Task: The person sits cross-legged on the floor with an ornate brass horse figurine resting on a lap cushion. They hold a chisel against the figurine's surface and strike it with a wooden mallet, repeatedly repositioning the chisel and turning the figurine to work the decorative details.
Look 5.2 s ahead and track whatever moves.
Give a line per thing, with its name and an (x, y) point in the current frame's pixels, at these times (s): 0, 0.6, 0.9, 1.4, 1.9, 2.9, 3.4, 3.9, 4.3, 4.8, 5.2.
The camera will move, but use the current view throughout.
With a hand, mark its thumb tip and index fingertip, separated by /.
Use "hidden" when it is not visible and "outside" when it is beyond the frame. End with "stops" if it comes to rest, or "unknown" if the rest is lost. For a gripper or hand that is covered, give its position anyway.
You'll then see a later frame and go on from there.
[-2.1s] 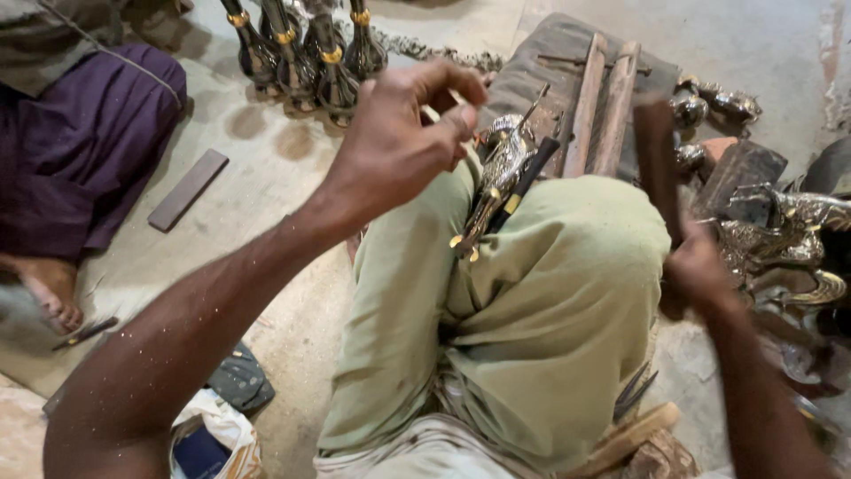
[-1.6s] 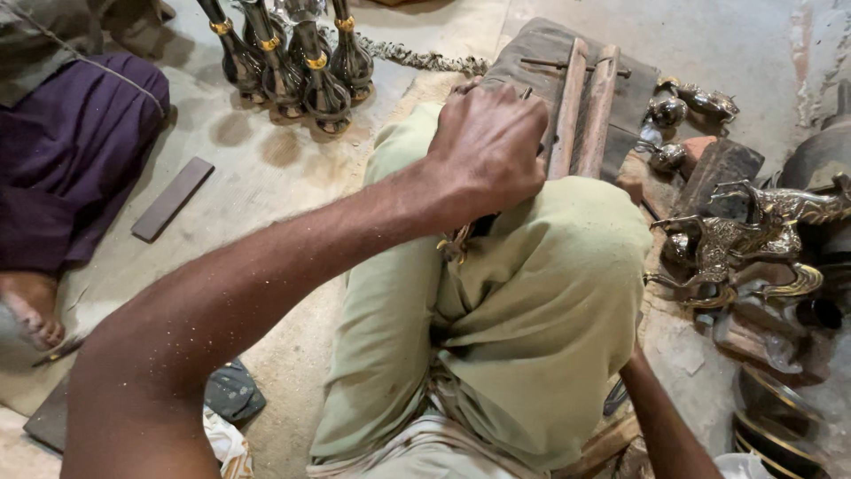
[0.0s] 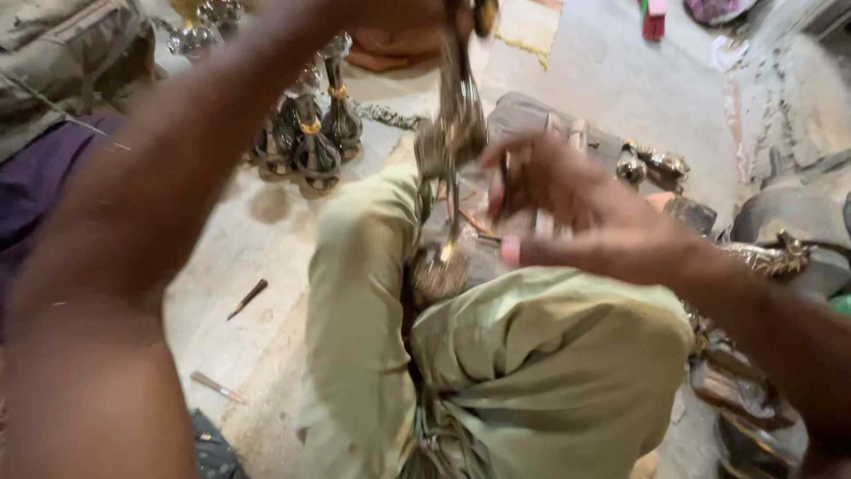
ornate brass horse figurine: (452, 140) (474, 228) (483, 290) stops
dark metal chisel: hidden (524, 127) (441, 118) (496, 145) (508, 161) (507, 161) (509, 171) (512, 196) (517, 196) (532, 176) (530, 176)
wooden mallet stick: hidden hidden hidden hidden (702, 273) (727, 115) (692, 121) (638, 132) (637, 145) (669, 142) (760, 131)
left hand: (477, 15)/(489, 3) (509, 157)/(511, 137) (468, 132)/(457, 108) (504, 197)/(505, 136) (495, 204)/(512, 138) (496, 200)/(509, 136) (464, 199)/(504, 145) (457, 214)/(514, 150) (467, 216)/(522, 166) (503, 213)/(542, 140) (504, 216)/(538, 137)
right hand: (506, 264)/(482, 175) (576, 410)/(572, 371) (637, 324)/(641, 324) (574, 379)/(570, 380) (649, 324)/(678, 298) (736, 168)/(712, 120) (721, 170)/(706, 132) (721, 172)/(723, 142) (728, 191)/(724, 177) (731, 209)/(750, 186) (712, 190)/(755, 155)

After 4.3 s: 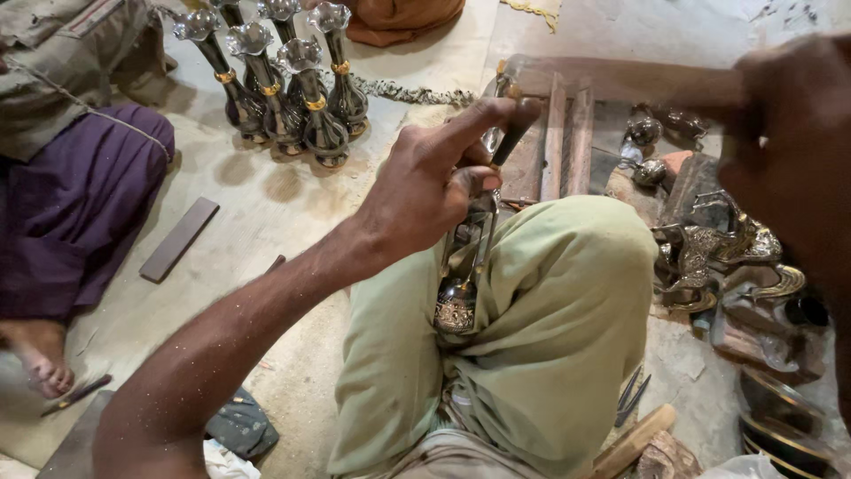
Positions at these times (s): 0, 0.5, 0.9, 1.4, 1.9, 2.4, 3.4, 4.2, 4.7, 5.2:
dark metal chisel: (513, 133) (529, 113) (527, 113) (523, 116) (523, 122) (521, 130) (463, 106) (471, 109) (482, 119) (492, 125)
wooden mallet stick: (645, 82) (680, 76) (777, 49) (807, 49) (821, 45) (809, 43) outside outside (620, 20) (653, 28)
left hand: (467, 165)/(519, 103) (503, 160)/(539, 77) (505, 162)/(536, 74) (508, 167)/(532, 79) (496, 161)/(532, 95) (491, 164)/(537, 97) (473, 150)/(462, 90) (493, 151)/(470, 96) (488, 158)/(478, 92) (488, 164)/(487, 94)
right hand: (745, 124)/(740, 106) (748, 143)/(769, 114) (726, 121)/(772, 77) (742, 124)/(777, 85) (743, 105)/(775, 79) (752, 114)/(794, 66) (706, 37)/outside (747, 17)/outside (753, 38)/(726, 7) (779, 60)/(765, 19)

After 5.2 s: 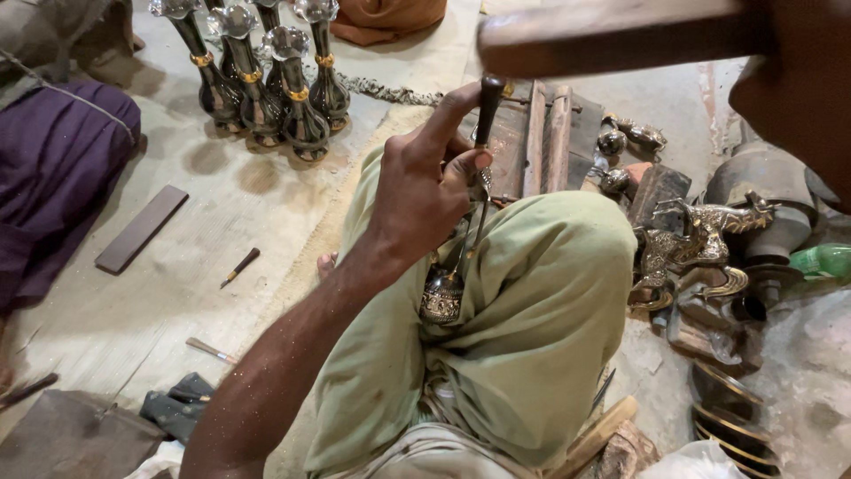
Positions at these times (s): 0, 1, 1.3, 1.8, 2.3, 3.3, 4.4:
ornate brass horse figurine: (479, 189) (477, 177) (484, 159) (481, 195) (486, 181) (514, 158) (514, 158)
dark metal chisel: (485, 114) (476, 161) (469, 107) (536, 111) (522, 118) (578, 178) (596, 252)
wooden mallet stick: (632, 35) hidden hidden hidden hidden hidden (704, 384)
left hand: (479, 153)/(483, 84) (485, 218)/(448, 188) (450, 173)/(436, 136) (491, 133)/(488, 127) (507, 153)/(505, 158) (568, 206)/(576, 191) (569, 252)/(612, 246)
right hand: (737, 70)/(728, 32) (534, 295)/(552, 273) (585, 276)/(602, 255) (669, 280)/(682, 260) (625, 336)/(634, 329) (567, 340)/(569, 336) (605, 393)/(654, 388)

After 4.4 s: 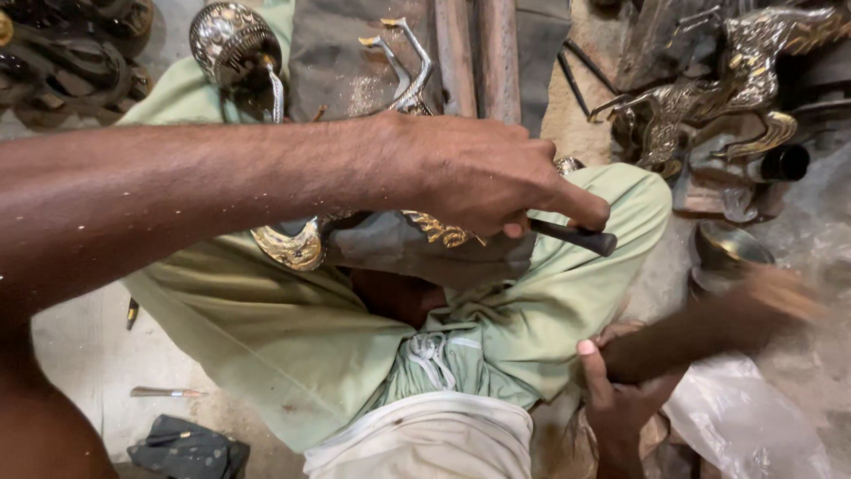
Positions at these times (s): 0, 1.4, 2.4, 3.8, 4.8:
dark metal chisel: (565, 234) (563, 224) (549, 210) (523, 211) (443, 173)
wooden mallet stick: (705, 326) (739, 331) (754, 292) (637, 255) outside
left hand: (524, 237)/(590, 220) (516, 228)/(584, 210) (507, 225)/(586, 200) (486, 216)/(539, 196) (414, 198)/(416, 161)
right hand: (586, 343)/(643, 329) (603, 336)/(649, 322) (652, 324)/(704, 318) (654, 320)/(707, 279) (555, 53)/(614, 27)

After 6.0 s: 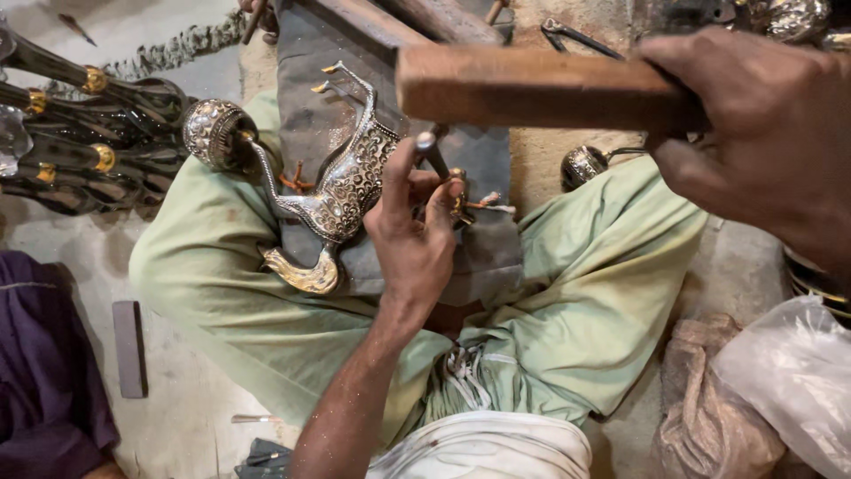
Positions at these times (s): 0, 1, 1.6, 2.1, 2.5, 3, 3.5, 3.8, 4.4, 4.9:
dark metal chisel: (435, 160) (439, 161) (445, 166) (450, 170) (451, 165) (455, 167) (458, 168) (459, 175) stops
wooden mallet stick: (558, 90) (664, 36) (561, 94) (565, 100) (637, 41) (659, 51) (655, 56) (572, 113) (651, 62) (623, 68)
left hand: (445, 185)/(416, 137) (446, 185)/(418, 139) (447, 186)/(425, 137) (451, 188)/(430, 139) (451, 187)/(435, 140) (445, 192)/(441, 143) (437, 195)/(445, 136) (431, 199)/(451, 139) (437, 199)/(457, 143) (439, 197)/(457, 142)
right hand: (658, 128)/(649, 54) (677, 87)/(684, 35) (687, 81)/(704, 35) (693, 98)/(705, 59) (672, 107)/(715, 63) (681, 118)/(721, 87) (697, 123)/(704, 76) (693, 118)/(714, 75) (701, 127)/(707, 74) (702, 139)/(705, 93)

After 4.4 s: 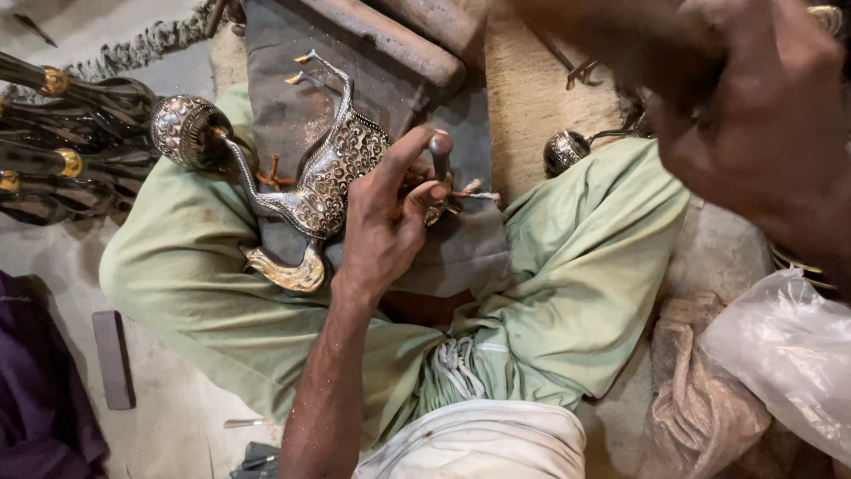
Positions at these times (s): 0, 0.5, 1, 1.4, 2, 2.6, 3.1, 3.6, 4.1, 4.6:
dark metal chisel: (440, 160) (442, 161) (424, 156) (446, 120) (480, 122) (489, 112) (486, 113) (470, 124) (479, 126) (476, 147)
wooden mallet stick: (625, 40) (598, 48) (573, 142) (603, 149) (614, 118) (651, 112) (595, 102) (609, 93) (647, 101) (606, 138)
left hand: (418, 189)/(434, 131) (419, 187)/(433, 129) (411, 182)/(414, 131) (442, 156)/(453, 86) (430, 149)/(493, 86) (436, 151)/(491, 90) (438, 151)/(484, 91) (439, 162)/(471, 108) (436, 159)/(478, 107) (447, 175)/(479, 127)
right hand: (676, 105)/(680, 50) (678, 117)/(679, 70) (677, 166)/(668, 109) (593, 223)/(629, 170) (617, 192)/(653, 137) (642, 178)/(658, 110) (645, 169)/(656, 102) (639, 169)/(662, 102) (636, 187)/(636, 126) (625, 193)/(649, 130)

